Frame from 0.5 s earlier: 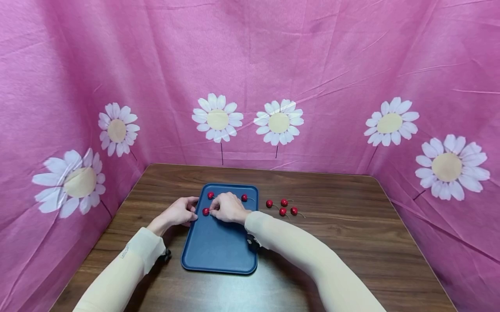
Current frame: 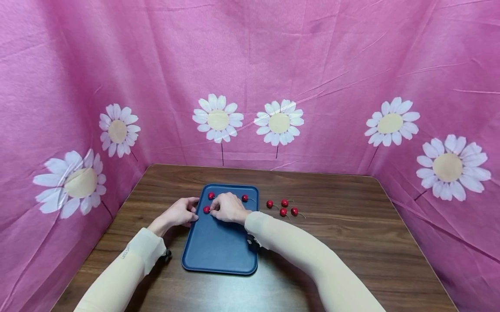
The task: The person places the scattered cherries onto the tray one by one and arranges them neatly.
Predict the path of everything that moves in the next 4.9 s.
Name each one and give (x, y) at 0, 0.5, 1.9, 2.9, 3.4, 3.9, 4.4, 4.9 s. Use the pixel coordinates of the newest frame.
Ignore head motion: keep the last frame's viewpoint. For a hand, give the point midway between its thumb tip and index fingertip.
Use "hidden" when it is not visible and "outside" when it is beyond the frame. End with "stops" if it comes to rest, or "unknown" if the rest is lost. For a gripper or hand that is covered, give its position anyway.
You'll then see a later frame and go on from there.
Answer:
red cherry: (295, 211) (295, 211) (295, 211) (295, 211) (295, 211) (294, 211) (294, 210) (284, 207)
right hand: (213, 215) (214, 213) (281, 203) (307, 216) (304, 216) (305, 215) (304, 214) (294, 210)

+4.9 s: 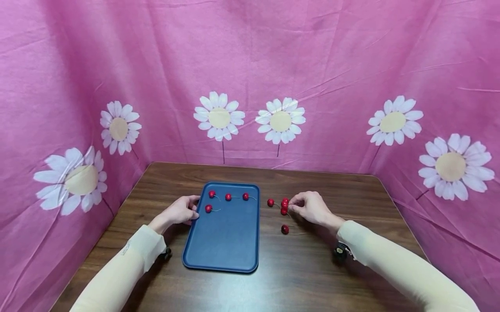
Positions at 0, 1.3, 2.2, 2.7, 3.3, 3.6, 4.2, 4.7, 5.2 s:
red cherry: (285, 206) (237, 205) (227, 209) stops
right hand: (295, 209) (245, 208) (234, 213) (234, 213) (237, 209) (247, 203) (279, 191) (295, 196) (294, 201)

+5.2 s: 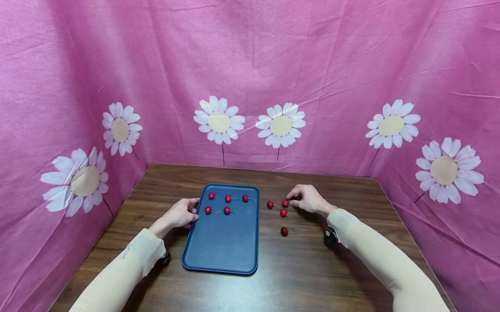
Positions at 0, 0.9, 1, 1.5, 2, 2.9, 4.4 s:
red cherry: (285, 204) (284, 202) (284, 201) (283, 200) (276, 198) (247, 210) (245, 213)
right hand: (294, 203) (294, 204) (294, 204) (293, 203) (286, 203) (256, 214) (255, 213)

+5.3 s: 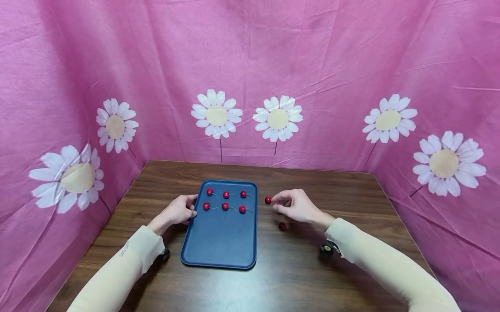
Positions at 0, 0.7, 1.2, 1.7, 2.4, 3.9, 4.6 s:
dark red cherry: (283, 226) (283, 226) (283, 227) (281, 225) (280, 226) (233, 213) (206, 221)
right hand: (278, 207) (293, 227) (292, 229) (291, 230) (289, 228) (241, 215) (214, 224)

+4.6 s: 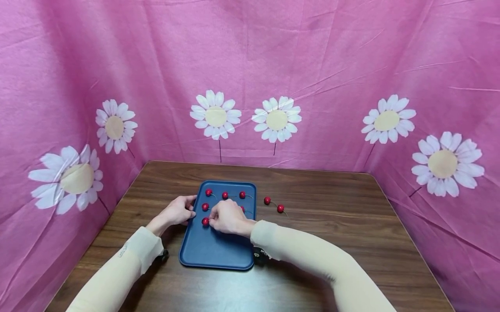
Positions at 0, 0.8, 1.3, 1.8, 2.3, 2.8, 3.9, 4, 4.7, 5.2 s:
red cherry: (280, 208) (280, 208) (280, 208) (280, 208) (280, 208) (280, 208) (280, 208) (280, 207) (257, 204) (230, 221)
right hand: (213, 225) (210, 232) (216, 231) (230, 222) (272, 208) (290, 211) (290, 212) (290, 212) (266, 209) (239, 225)

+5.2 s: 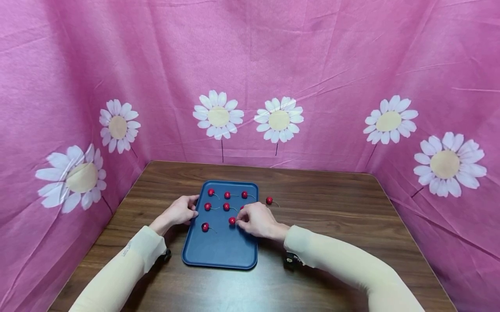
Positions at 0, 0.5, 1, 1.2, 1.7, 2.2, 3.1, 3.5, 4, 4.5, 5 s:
red cherry: (232, 221) (224, 229) stops
right hand: (241, 225) (232, 232) (230, 234) (230, 234) (231, 234) (236, 225) (277, 196) (282, 200) (278, 204) (278, 204) (274, 206)

